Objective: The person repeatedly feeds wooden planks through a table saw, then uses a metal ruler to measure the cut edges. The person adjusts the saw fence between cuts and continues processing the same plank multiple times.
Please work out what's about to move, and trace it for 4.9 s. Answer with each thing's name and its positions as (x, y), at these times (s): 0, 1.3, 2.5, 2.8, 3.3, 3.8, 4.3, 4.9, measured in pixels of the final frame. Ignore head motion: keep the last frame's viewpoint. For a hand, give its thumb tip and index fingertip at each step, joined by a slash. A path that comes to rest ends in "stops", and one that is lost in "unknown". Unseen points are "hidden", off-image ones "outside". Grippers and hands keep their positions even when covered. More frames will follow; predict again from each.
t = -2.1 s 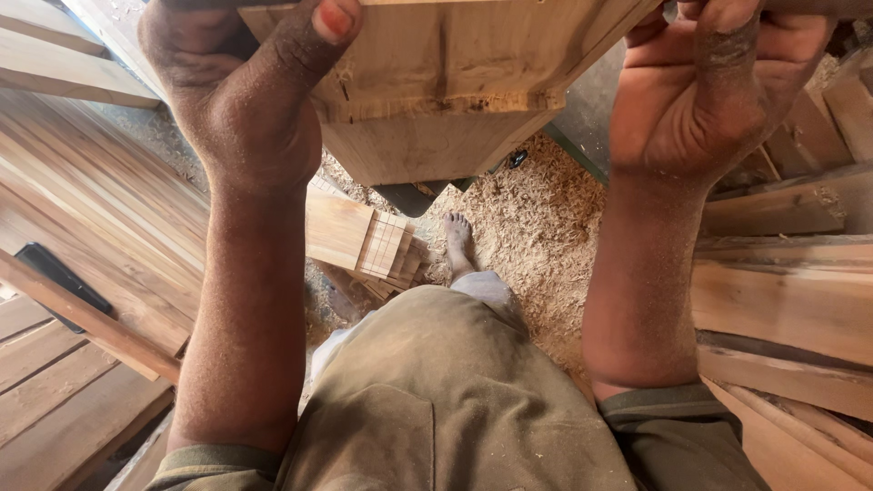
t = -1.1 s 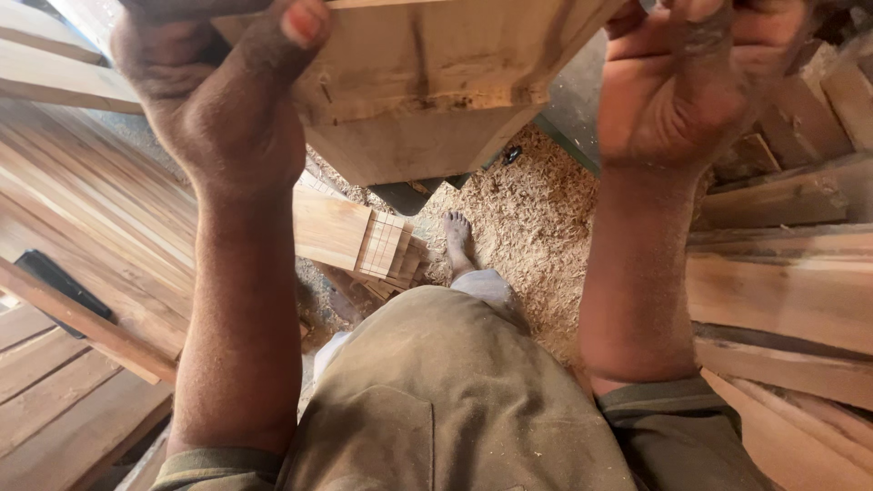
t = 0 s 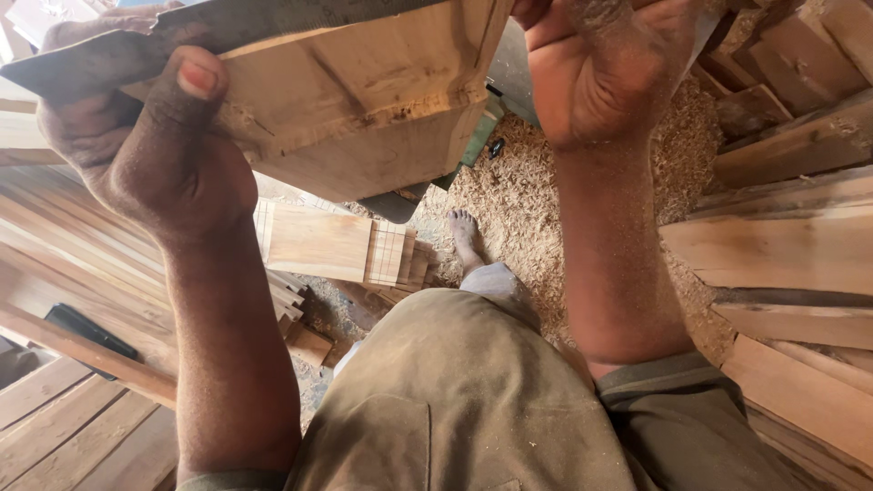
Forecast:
wide wooden plank with tenon ends: (366, 106) (271, 167) (331, 170) (319, 159) stops
metal ruler: (321, 14) (606, 99) (595, 86) stops
green saw fence with wooden face: hidden (373, 53) (373, 53) (373, 53) (369, 45) (385, 54) (403, 58) (409, 63)
left hand: (198, 64)/(175, 52) (104, 149)/(125, 134) (197, 147)/(212, 139) (237, 151)/(212, 155) (454, 129)/(483, 86) (476, 101)/(470, 100) (478, 108)/(469, 100) (478, 112)/(470, 104)
right hand: outside (639, 128)/(629, 124) (484, 165)/(492, 148) (480, 165)/(487, 151) (474, 155)/(479, 133) (480, 164)/(489, 143) (480, 155)/(487, 150) (484, 153)/(489, 153)

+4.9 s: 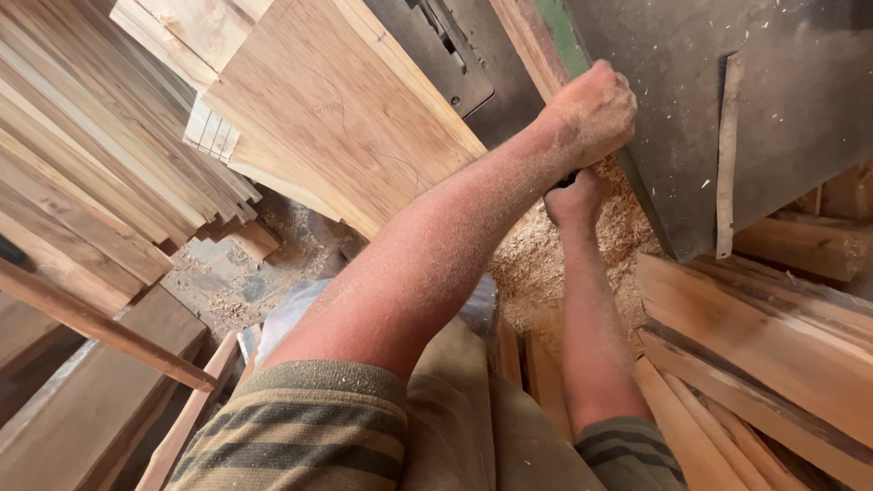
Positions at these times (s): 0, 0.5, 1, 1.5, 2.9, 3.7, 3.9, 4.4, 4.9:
wide wooden plank with tenon ends: (334, 109) (334, 109) (334, 109) (334, 109) (506, 217) (492, 205) (492, 203) (485, 197) (479, 193)
green saw fence with wooden face: (546, 48) (543, 47) (538, 46) (531, 34) (215, 182) stops
black adjustment knob: (565, 180) (570, 178) (569, 174) (566, 162) hidden hidden hidden hidden hidden
left hand: (585, 141)/(582, 124) (588, 141)/(586, 123) (585, 137)/(585, 117) (585, 127)/(586, 113) (401, 192)/(383, 199) (391, 167)/(373, 187) (389, 166)/(372, 184) (382, 162)/(366, 183) (377, 154)/(359, 174)
right hand: (554, 171)/(560, 175) (543, 185)/(556, 166) (553, 165)/(563, 172) (534, 171)/(545, 148) (599, 320)/(604, 303) (587, 318)/(592, 302) (587, 317)/(593, 299) (582, 315)/(584, 297) (574, 310)/(579, 296)

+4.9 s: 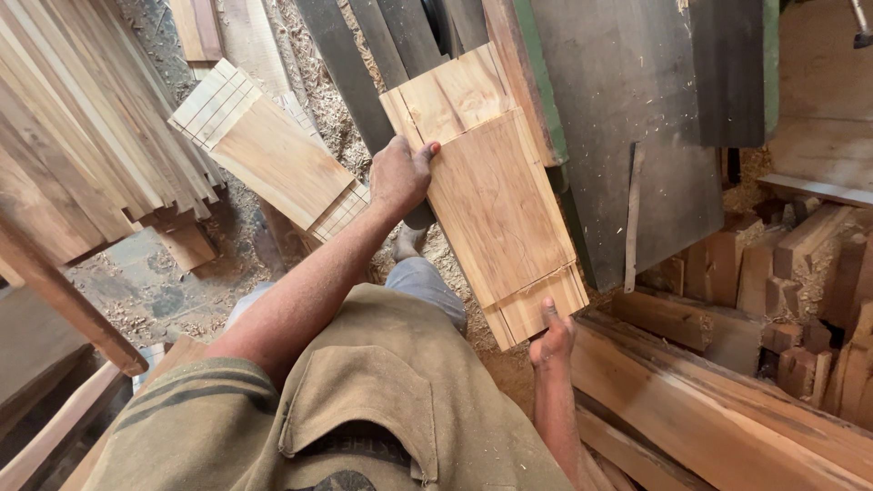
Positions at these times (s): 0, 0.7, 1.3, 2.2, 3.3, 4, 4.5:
wide wooden plank with tenon ends: (486, 198) (529, 255) (540, 227) (535, 263) (557, 283) (568, 276) (580, 266)
metal ruler: (633, 217) (633, 217) (633, 217) (638, 212) (723, 302) (758, 285) hidden
left hand: (436, 142)/(410, 158) (432, 183)/(419, 205) (538, 394)/(522, 310) outside outside outside outside
right hand: (548, 299)/(548, 292) (615, 376)/(611, 350) (513, 323)/(503, 314) (655, 286)/(663, 288) outside outside outside

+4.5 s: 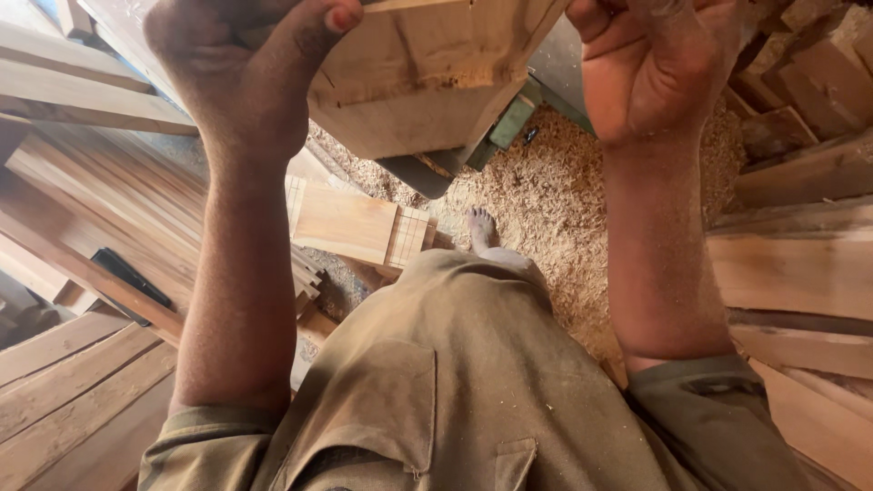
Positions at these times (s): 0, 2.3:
right hand: outside (706, 121)/(679, 87)

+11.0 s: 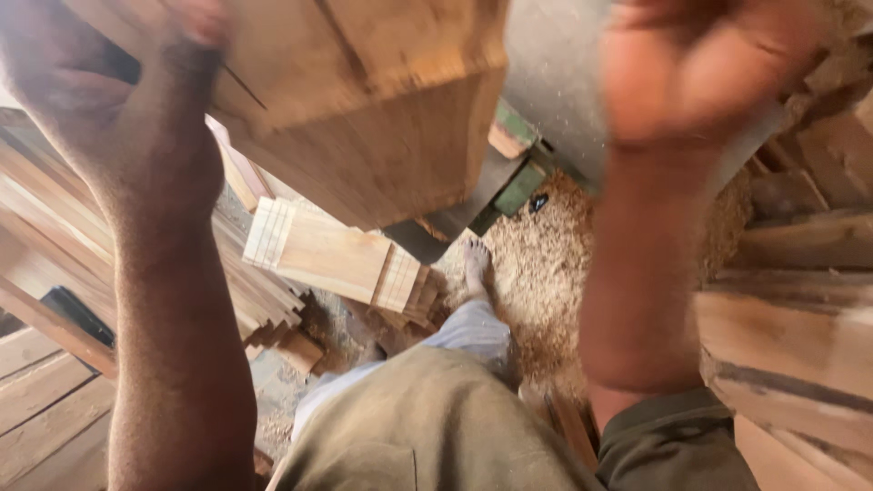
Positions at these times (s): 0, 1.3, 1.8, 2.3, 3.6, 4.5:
wide wooden plank with tenon ends: (366, 102) (352, 166) (354, 166) (354, 167) (459, 213) (477, 201)
black adjustment knob: (537, 203) (532, 186) (530, 192) (535, 185) hidden hidden
left hand: (214, 28)/outside (224, 115)/(236, 116) (229, 118)/(240, 117) (226, 120)/(237, 119) (363, 204)/(364, 241) (382, 170)/(380, 196)
right hand: outside (522, 192)/(527, 180) (522, 177)/(530, 178) (522, 192)/(529, 177) (569, 264)/(574, 254) (584, 270)/(590, 263)

